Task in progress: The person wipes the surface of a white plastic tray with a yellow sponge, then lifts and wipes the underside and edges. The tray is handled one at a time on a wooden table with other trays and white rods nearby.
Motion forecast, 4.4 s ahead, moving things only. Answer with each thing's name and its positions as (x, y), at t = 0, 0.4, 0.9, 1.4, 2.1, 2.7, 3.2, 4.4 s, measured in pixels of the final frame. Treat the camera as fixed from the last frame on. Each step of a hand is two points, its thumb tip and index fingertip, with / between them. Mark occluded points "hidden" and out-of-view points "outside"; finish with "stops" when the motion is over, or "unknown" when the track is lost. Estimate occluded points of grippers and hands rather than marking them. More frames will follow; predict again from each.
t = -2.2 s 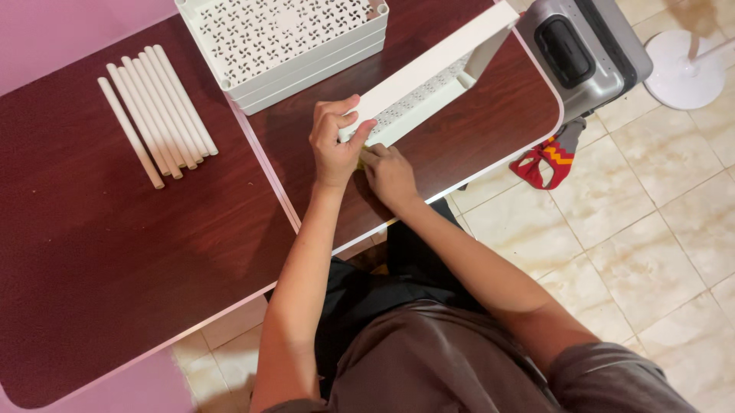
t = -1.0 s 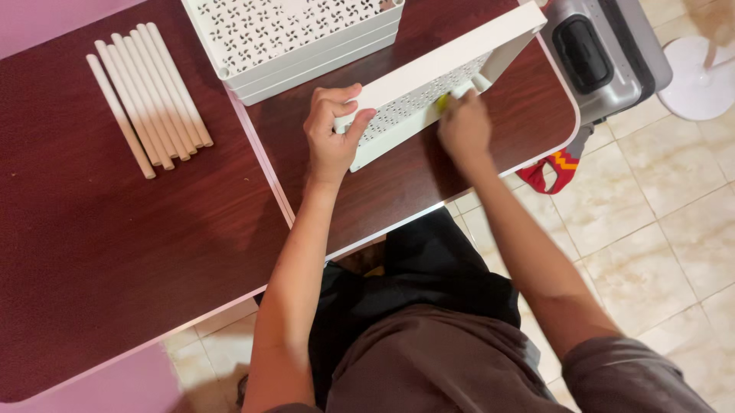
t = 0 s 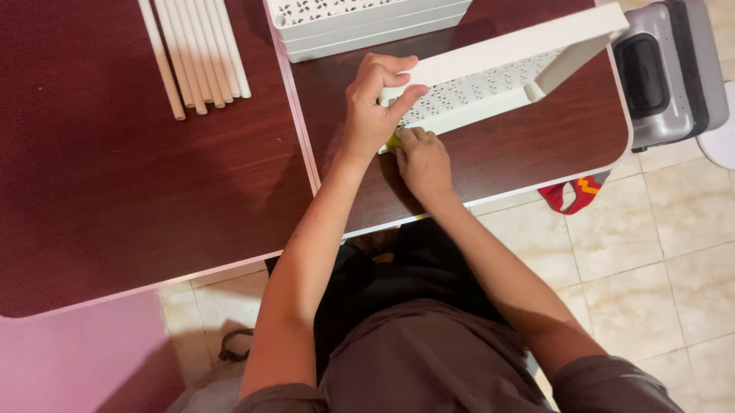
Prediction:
white perforated plastic tray: (488, 80) (486, 86) (490, 87) (491, 86) (497, 85) (502, 76) (502, 75) (499, 99)
yellow sponge: (395, 140) (483, 115) (429, 129) (396, 145) (454, 120) (469, 114) (452, 116) (516, 136)
left hand: (427, 89)/(398, 85) (428, 91)/(400, 85) (430, 98)/(403, 92) (431, 100)/(403, 94) (426, 101)/(401, 94) (461, 101)/(478, 68) (475, 89)/(479, 68) (470, 103)/(472, 86)
right hand: (401, 150)/(401, 137) (487, 120)/(490, 108) (435, 136)/(434, 121) (405, 150)/(400, 137) (467, 132)/(465, 115) (475, 126)/(473, 110) (456, 130)/(457, 114) (517, 142)/(523, 129)

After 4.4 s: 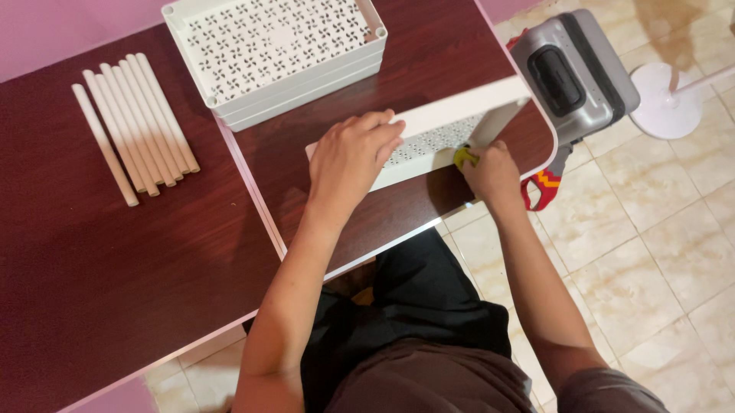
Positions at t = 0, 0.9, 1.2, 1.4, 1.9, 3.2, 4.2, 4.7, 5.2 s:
white perforated plastic tray: (423, 135) (403, 154) (399, 145) (400, 132) (388, 102) (386, 105) (380, 107) (380, 100) (381, 101)
yellow sponge: (464, 157) (460, 165) (398, 186) (378, 200) (405, 167) (381, 158) (336, 183) (379, 149) (374, 151)
left hand: (398, 144)/(397, 129) (369, 138)/(371, 124) (371, 132)/(372, 115) (357, 129)/(358, 113) (314, 162)/(307, 144) (332, 195)/(316, 170) stops
right hand: (466, 163)/(469, 150) (460, 171)/(460, 154) (403, 200)/(400, 183) (384, 213)/(377, 194) (409, 182)/(403, 158) (388, 168)/(385, 151) (346, 195)/(340, 174) (386, 158)/(381, 147) (384, 156)/(377, 148)

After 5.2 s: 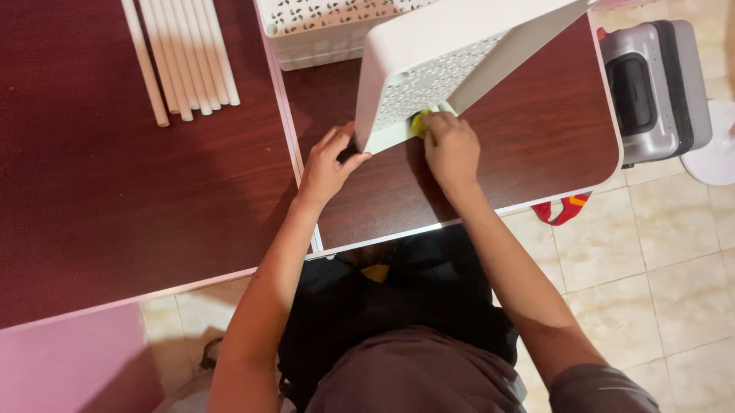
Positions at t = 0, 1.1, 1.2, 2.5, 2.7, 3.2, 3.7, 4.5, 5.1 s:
yellow sponge: (420, 123) (426, 124) (426, 126) (376, 148) (373, 150) (376, 149) (379, 149) (385, 141) (381, 156)
right hand: (429, 131)/(424, 121) (429, 134)/(426, 122) (431, 134)/(429, 121) (387, 160)/(376, 141) (384, 159)/(373, 143) (387, 161)/(372, 144) (390, 161)/(375, 145) (395, 156)/(385, 139) (393, 163)/(386, 145)

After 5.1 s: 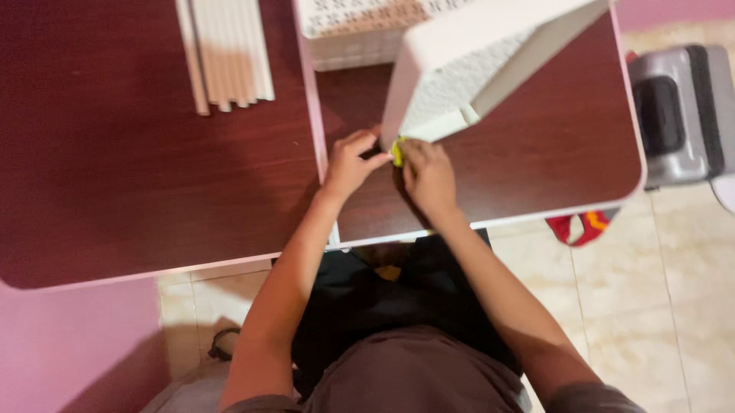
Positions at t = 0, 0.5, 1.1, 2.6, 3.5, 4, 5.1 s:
white perforated plastic tray: (473, 67) (476, 58) (500, 74) (408, 87) (423, 88) (430, 83) (448, 90)
yellow sponge: (399, 151) (443, 128) (404, 149) (447, 127) (464, 97) (461, 101) (390, 136)
left hand: (391, 156)/(382, 128) (396, 153)/(385, 122) (443, 125)/(417, 31) (325, 142)/(320, 119) (335, 143)/(332, 122) (342, 144)/(334, 110) (346, 143)/(337, 110)
right hand: (410, 159)/(404, 141) (452, 140)/(447, 121) (409, 160)/(405, 142) (449, 138)/(454, 117) (470, 100)/(471, 94) (463, 104)/(467, 98) (405, 142)/(399, 129)

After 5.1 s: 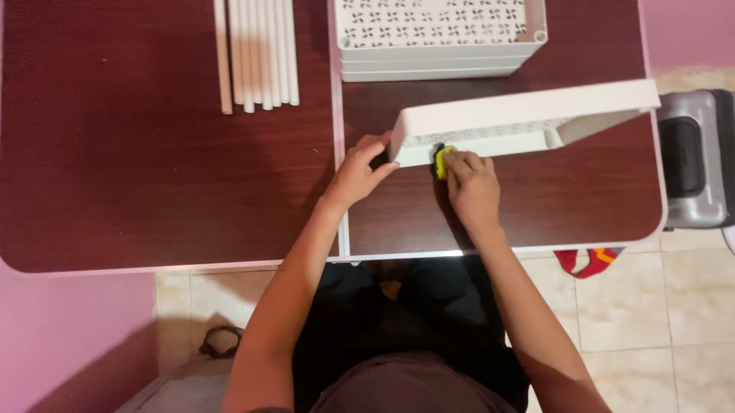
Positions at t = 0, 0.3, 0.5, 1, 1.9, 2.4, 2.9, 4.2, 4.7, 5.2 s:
yellow sponge: (442, 162) (520, 147) (499, 148) (518, 144) (503, 141) (489, 143) (463, 145) (505, 146) (489, 148) (441, 150)
right hand: (457, 170)/(452, 156) (526, 154)/(527, 139) (505, 156)/(508, 142) (515, 153)/(518, 138) (506, 163)/(500, 144) (497, 160)/(492, 145) (466, 161)/(461, 149) (508, 152)/(512, 138) (488, 157)/(490, 140) (446, 163)/(451, 148)

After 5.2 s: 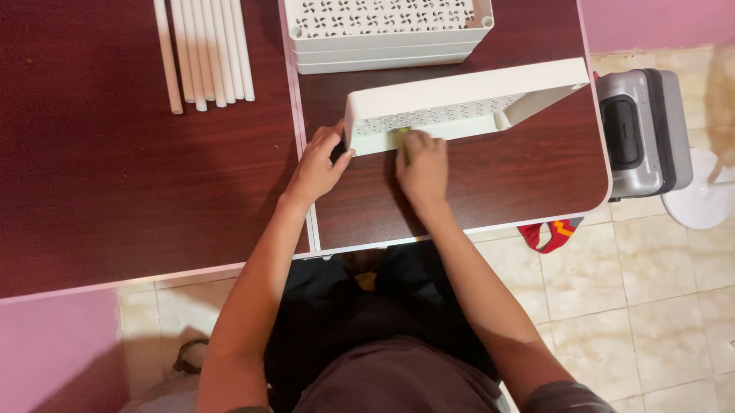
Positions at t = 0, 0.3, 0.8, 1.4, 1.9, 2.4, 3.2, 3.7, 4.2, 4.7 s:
yellow sponge: (401, 139) (468, 131) (403, 140) (384, 143) (376, 160) (363, 155) (374, 155) (372, 147) (362, 155) (365, 153)
left hand: (353, 152)/(350, 118) (352, 153)/(348, 118) (354, 161)/(347, 119) (349, 160)/(346, 119) (350, 161)/(346, 125) (350, 160)/(346, 122) (348, 165)/(345, 126) (349, 163)/(345, 132) (347, 164)/(346, 129) (347, 166)/(343, 135)
right hand: (406, 151)/(410, 136) (468, 137)/(471, 123) (401, 154)/(402, 134) (390, 151)/(383, 141) (385, 170)/(377, 158) (371, 165)/(363, 151) (366, 164)/(358, 148) (370, 154)/(367, 138) (359, 159)/(353, 144) (367, 160)/(361, 145)

